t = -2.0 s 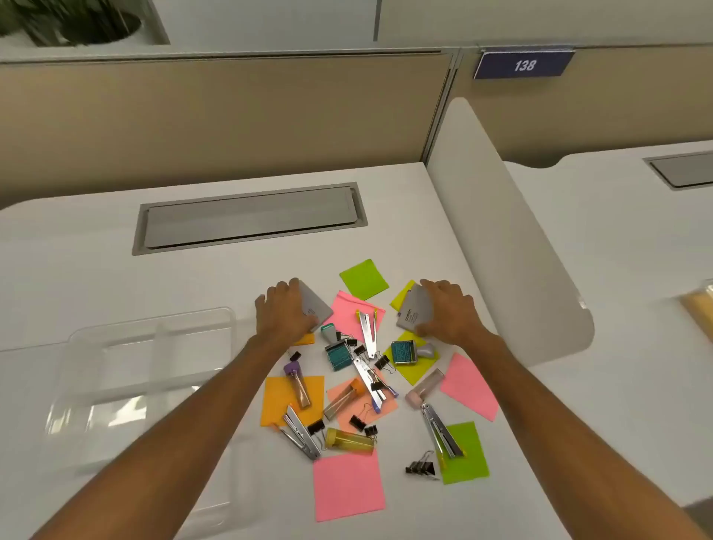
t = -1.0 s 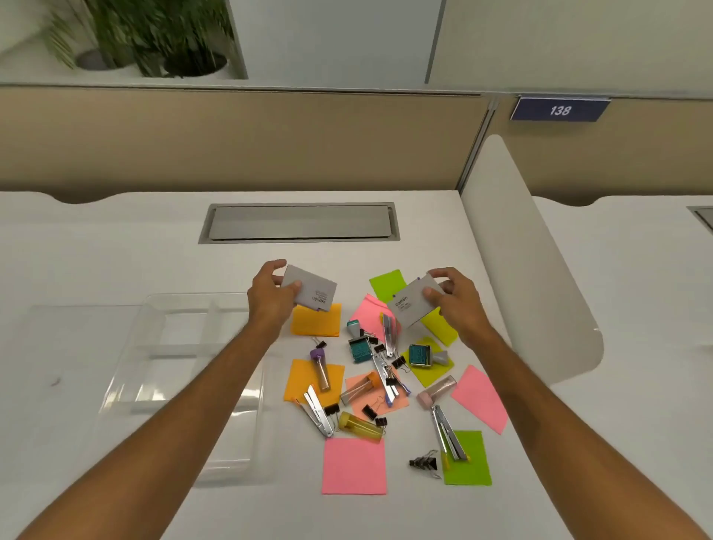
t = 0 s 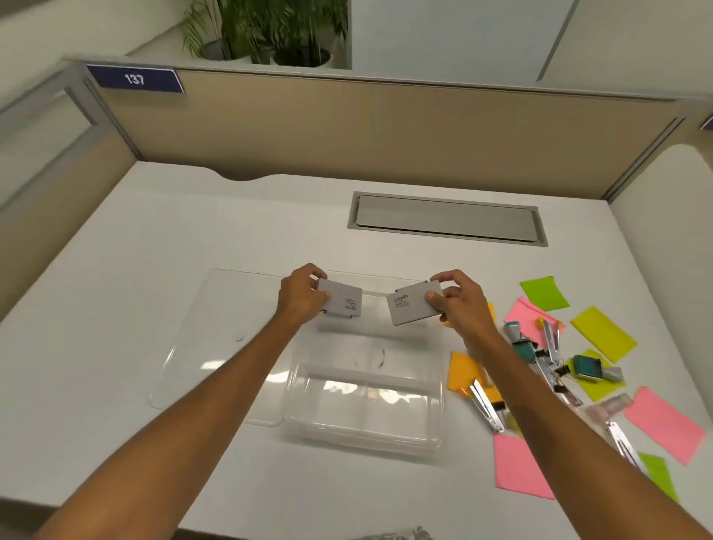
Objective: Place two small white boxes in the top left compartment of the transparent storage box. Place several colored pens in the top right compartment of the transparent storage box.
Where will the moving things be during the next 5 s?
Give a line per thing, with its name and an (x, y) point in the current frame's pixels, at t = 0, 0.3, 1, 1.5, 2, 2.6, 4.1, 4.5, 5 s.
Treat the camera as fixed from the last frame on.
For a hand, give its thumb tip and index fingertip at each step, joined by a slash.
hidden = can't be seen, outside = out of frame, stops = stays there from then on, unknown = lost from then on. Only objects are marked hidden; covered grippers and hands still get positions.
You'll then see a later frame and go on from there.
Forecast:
small grey-white box: (340, 298) (342, 302) (350, 308) (346, 315) hidden hidden hidden hidden hidden
small grey-white box: (414, 303) (403, 305) (382, 289) (341, 298) (342, 304) stops
silver stapler with yellow tips: (550, 338) (550, 338) (550, 338) (550, 338) (550, 338) (550, 338) (546, 327) (547, 319) (492, 319)
left hand: (327, 294)/(325, 281) (333, 298)/(330, 284) (323, 291)/(327, 286) (299, 279)/(307, 270) (305, 281)/(311, 273) (340, 280)/(342, 270) (511, 337)/(510, 324) (525, 335)/(514, 313) (505, 332)/(496, 330)
right hand: (429, 293)/(433, 284) (420, 294)/(424, 289) (399, 286)/(406, 280) (356, 288)/(347, 284) (360, 291)/(358, 289) (379, 289)/(377, 279) (551, 331)/(564, 325) (546, 314)/(563, 298) (503, 324)/(509, 311)

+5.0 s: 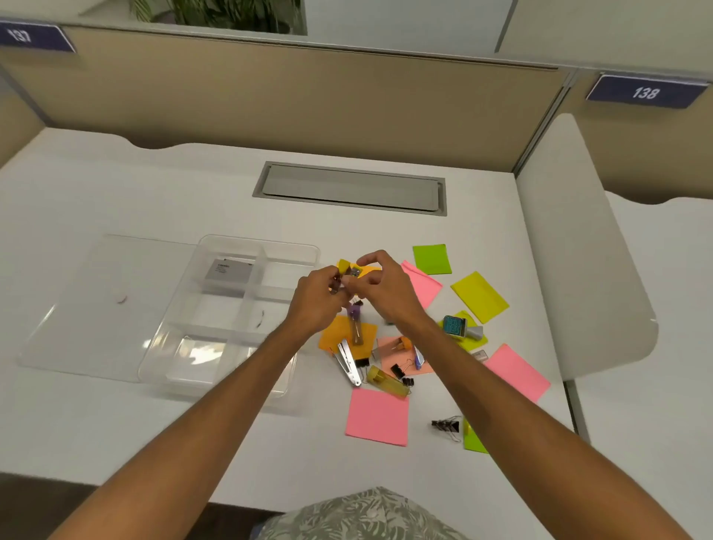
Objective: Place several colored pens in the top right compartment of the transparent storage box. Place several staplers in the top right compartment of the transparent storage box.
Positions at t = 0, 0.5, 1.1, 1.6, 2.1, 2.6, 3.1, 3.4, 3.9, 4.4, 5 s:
silver stapler with yellow tips: (345, 276) (306, 288) (268, 272) (286, 259) (292, 285) (286, 285) stops
silver stapler with orange tips: (346, 364) (346, 368) (338, 339) (333, 297) (330, 273) (300, 240) (276, 267) (277, 274) (283, 274) stops
silver stapler with purple tips: (417, 356) (417, 356) (417, 356) (417, 356) hidden hidden hidden hidden hidden (416, 347) (426, 339)
left hand: (353, 288)/(348, 287) (317, 301)/(309, 294) (277, 269)/(263, 258) (278, 268)/(280, 259) (285, 285)/(288, 279) (274, 256)/(281, 255) (241, 238)/(250, 231) (248, 241)/(257, 235) (296, 252)/(304, 244) (364, 300)/(373, 294) (377, 310)/(385, 306)
right hand: (343, 279)/(358, 268) (332, 348)/(345, 330) (328, 335)/(340, 319) (317, 283)/(337, 269) (315, 261)/(333, 246) (290, 240)/(303, 222) (278, 264)/(275, 252) (270, 275)/(277, 258) (345, 265)/(346, 258) (413, 321)/(422, 318) (414, 318)/(423, 319)

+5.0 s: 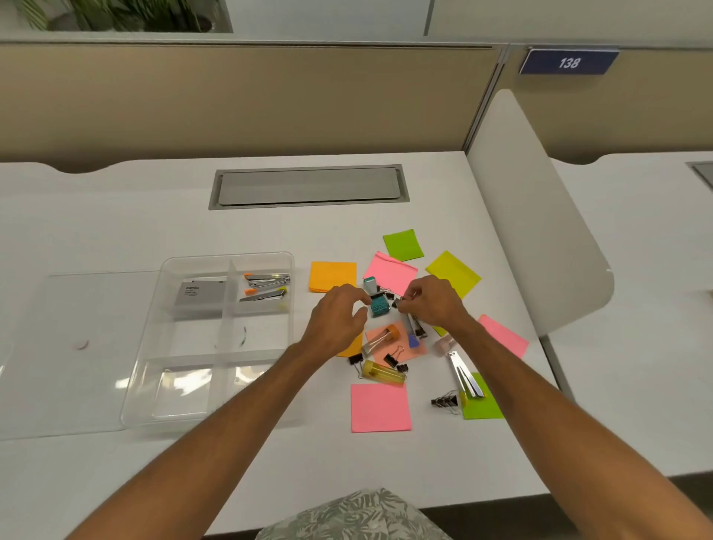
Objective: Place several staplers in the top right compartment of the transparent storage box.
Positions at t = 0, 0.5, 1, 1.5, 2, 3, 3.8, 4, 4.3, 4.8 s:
silver stapler with purple tips: (412, 324) (410, 306) (426, 322) (412, 307) (279, 268) (261, 283) stops
silver stapler with yellow tips: (465, 376) (465, 376) (466, 379) (466, 353) (381, 300) (282, 269) (255, 273) (259, 276) (265, 273) (265, 273)
left hand: (362, 305)/(369, 300) (426, 310)/(417, 308) (447, 321)/(431, 314) (421, 305)/(422, 307) (286, 271)/(280, 261) (243, 267)/(253, 263) (215, 265)/(228, 263) (222, 267)/(234, 264) (252, 265)/(263, 261) (317, 279)/(323, 276)
right hand: (398, 306)/(407, 305) (417, 292)/(419, 292) (451, 360)/(469, 353) (454, 345)/(468, 340) (379, 291)/(390, 290) (294, 277)/(302, 268) (278, 275)/(274, 269) (282, 287)/(279, 274) (306, 267)/(308, 262) (366, 295)/(377, 283)

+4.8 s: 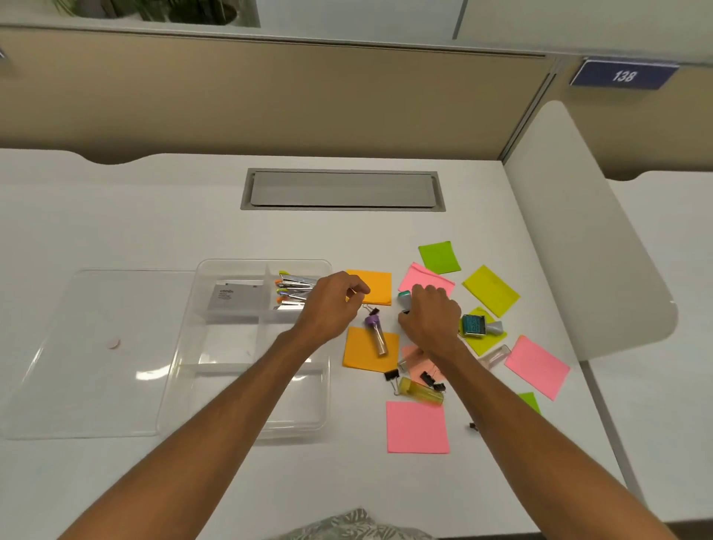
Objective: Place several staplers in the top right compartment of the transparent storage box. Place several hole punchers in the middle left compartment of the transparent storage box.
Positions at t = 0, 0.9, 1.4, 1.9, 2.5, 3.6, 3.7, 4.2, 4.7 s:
teal and grey hole puncher: (407, 302) (440, 308) (414, 305) (277, 301) (220, 343) stops
teal and grey hole puncher: (478, 325) (477, 325) (459, 307) (336, 292) (253, 319) (223, 331) hidden hidden hidden
left hand: (361, 293)/(366, 290) (440, 292)/(430, 290) (414, 290)/(408, 288) (274, 285)/(269, 278) (229, 331)/(221, 319) (202, 311)/(202, 303) (202, 312)/(201, 303) (195, 312)/(195, 304) (267, 301)/(271, 297)
right hand: (405, 309)/(416, 298) (481, 334)/(480, 308) (462, 322)/(463, 301) (336, 308)/(339, 280) (248, 330)/(255, 304) (246, 348)/(220, 335) (246, 351)/(217, 338) (238, 358)/(219, 349) (312, 312)/(309, 304)

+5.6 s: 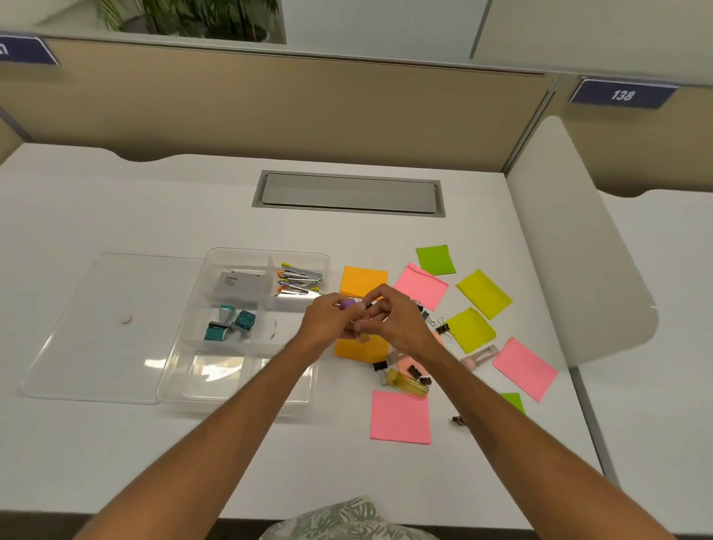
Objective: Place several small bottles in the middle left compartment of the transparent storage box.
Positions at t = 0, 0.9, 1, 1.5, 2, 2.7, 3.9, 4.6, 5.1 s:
small bottle with purple cap: (351, 308) (277, 307) (277, 314) (276, 318) stops
small bottle with orange cap: hidden (359, 311) (339, 306) (295, 320) (288, 326) stops
small yellow bottle: (407, 383) (407, 383) (407, 383) (407, 383) (407, 383) (407, 383) (344, 305) (301, 327) (298, 329)
small bottle with pale pink cap: (479, 357) (479, 357) (479, 357) (479, 357) (479, 357) (479, 357) (398, 314) (317, 310) hidden
left hand: (364, 306)/(357, 309) (291, 300)/(279, 296) (288, 306)/(277, 303) (283, 316)/(280, 308) (264, 305)/(270, 297) (393, 352)/(400, 339) (343, 310)/(342, 301) (293, 326)/(299, 314) (279, 298)/(284, 294)
right hand: (357, 327)/(366, 307) (356, 309)/(349, 292) (336, 301)/(334, 285) (296, 314)/(299, 303) (285, 320)/(290, 312) (434, 325)/(426, 320) (393, 314)/(395, 296) (305, 297)/(314, 297) (309, 316)/(315, 308)

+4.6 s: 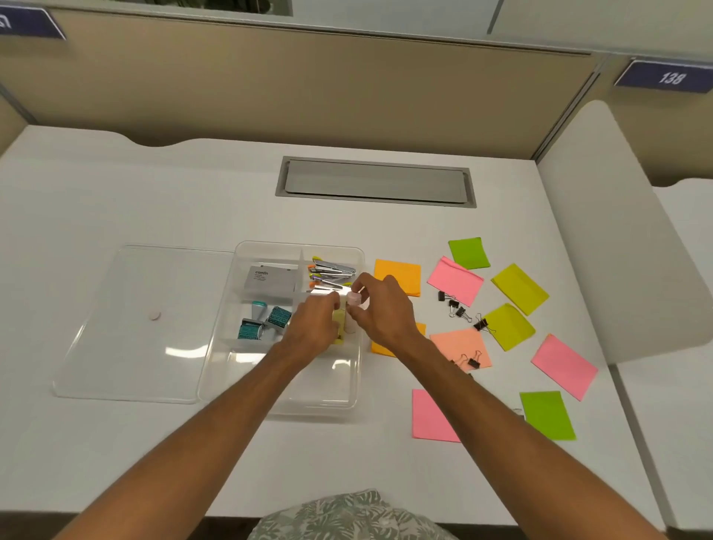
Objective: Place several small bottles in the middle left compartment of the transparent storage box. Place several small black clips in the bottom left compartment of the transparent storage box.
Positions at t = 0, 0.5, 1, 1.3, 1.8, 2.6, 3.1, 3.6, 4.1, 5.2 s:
small bottle with pale pink cap: (354, 307) hidden hidden hidden hidden hidden hidden hidden (345, 325) (345, 325)
small black binder clip: (402, 302) (402, 302) (402, 302) (402, 302) (407, 302) (409, 289) (357, 296) (262, 331) (242, 361) (271, 360)
small black binder clip: (442, 296) (442, 296) (442, 296) (442, 296) (442, 296) (439, 291) (395, 294) (296, 328) (263, 360) (274, 371)
left hand: (331, 324)/(337, 311) (317, 295)/(322, 291) (368, 289)/(372, 281) (404, 291)/(407, 277) (408, 314)/(409, 294) (415, 293)/(408, 283) (364, 307)/(361, 297) (262, 341)/(267, 331) (233, 356)/(242, 350) (411, 378)/(415, 357)
right hand: (347, 295)/(355, 295) (348, 314)/(352, 305) (412, 293)/(407, 290) (460, 300)/(454, 299) (470, 306)/(467, 293) (439, 291)/(438, 285) (388, 301)/(389, 294) (300, 335)/(291, 330) (272, 357)/(266, 355) (457, 369)/(460, 358)

